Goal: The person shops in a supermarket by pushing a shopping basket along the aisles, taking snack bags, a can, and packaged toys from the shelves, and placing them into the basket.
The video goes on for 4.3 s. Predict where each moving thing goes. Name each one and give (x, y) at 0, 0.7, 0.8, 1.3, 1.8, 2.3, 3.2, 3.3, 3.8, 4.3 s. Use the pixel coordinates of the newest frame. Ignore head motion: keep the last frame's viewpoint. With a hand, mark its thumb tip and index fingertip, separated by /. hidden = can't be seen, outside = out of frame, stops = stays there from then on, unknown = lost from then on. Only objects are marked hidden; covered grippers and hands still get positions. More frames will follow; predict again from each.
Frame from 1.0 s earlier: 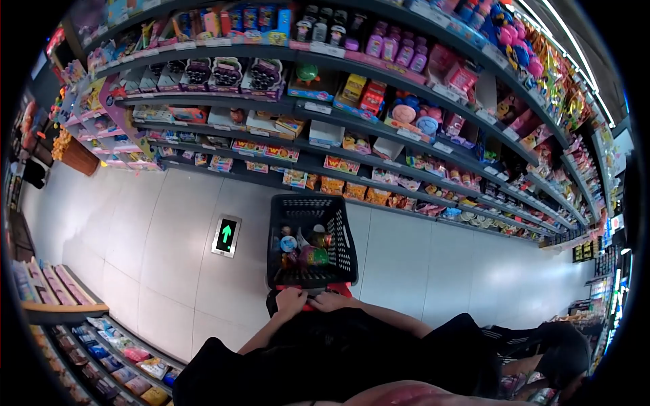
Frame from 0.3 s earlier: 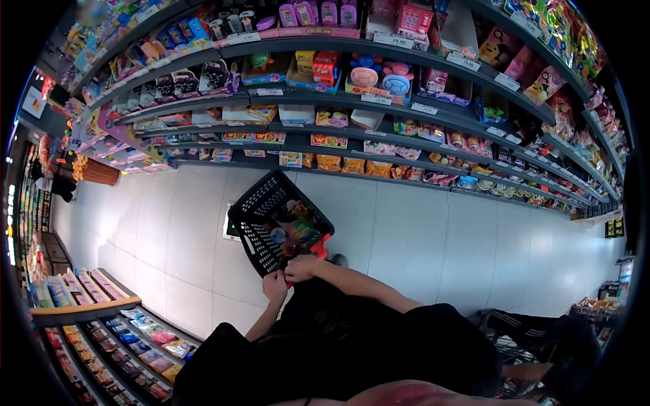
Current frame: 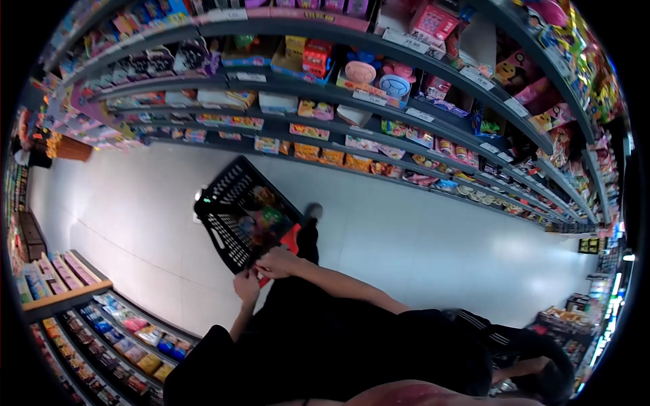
blue turtle toy with pink shell: (361, 70) (361, 70) (361, 70) (360, 72) (361, 68) (367, 121) (382, 114) (381, 114) (357, 125) (270, 213)
left hand: (251, 270)/(251, 275) (271, 156)/(268, 165) (281, 143)/(278, 153) (332, 113)/(328, 126) (331, 119)/(327, 131) (376, 134)/(352, 98) (359, 97)/(419, 138) (360, 98)/(413, 133) (328, 111)/(365, 109) (264, 229)/(241, 226)
right hand: (262, 270)/(267, 267) (372, 99)/(371, 87) (373, 86)/(373, 72) (367, 60)/(369, 53) (376, 61)/(382, 54) (396, 90)/(402, 77) (432, 69)/(426, 52) (428, 68)/(422, 53) (399, 86)/(379, 60) (274, 194)/(275, 194)

